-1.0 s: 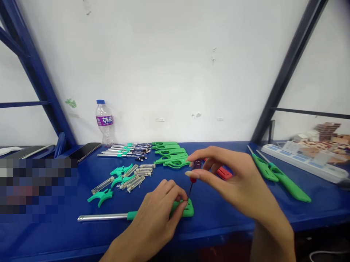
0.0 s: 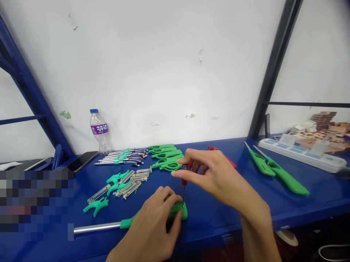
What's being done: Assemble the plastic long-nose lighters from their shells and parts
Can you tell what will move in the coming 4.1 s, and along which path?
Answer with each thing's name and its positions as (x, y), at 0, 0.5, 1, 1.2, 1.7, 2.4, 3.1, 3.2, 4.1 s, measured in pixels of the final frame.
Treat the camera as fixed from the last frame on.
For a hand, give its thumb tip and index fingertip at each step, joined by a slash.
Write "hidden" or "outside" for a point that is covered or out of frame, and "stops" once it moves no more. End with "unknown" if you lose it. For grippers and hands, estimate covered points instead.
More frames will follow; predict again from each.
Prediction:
small red-handled screwdriver: (184, 181) (166, 186) (159, 189) (162, 187) (160, 188) (161, 187) (161, 190) (162, 192) (165, 189)
green long-nose lighter with silver barrel: (137, 221) (115, 230) (118, 229) (118, 230) (118, 230) (117, 231) stops
left hand: (178, 211)/(184, 206) (165, 222)/(170, 205) (167, 224)/(169, 208) (167, 225)/(169, 209) (167, 223)/(170, 211) (166, 223)/(171, 204) (167, 223)/(170, 207) (167, 223)/(171, 207) (166, 223)/(171, 197)
right hand: (172, 172)/(183, 173) (155, 179)/(164, 180) (148, 180)/(150, 181) (152, 177)/(156, 178) (149, 179)/(152, 177) (156, 172)/(162, 178) (155, 181)/(148, 183) (159, 180)/(149, 181) (151, 171)/(181, 182)

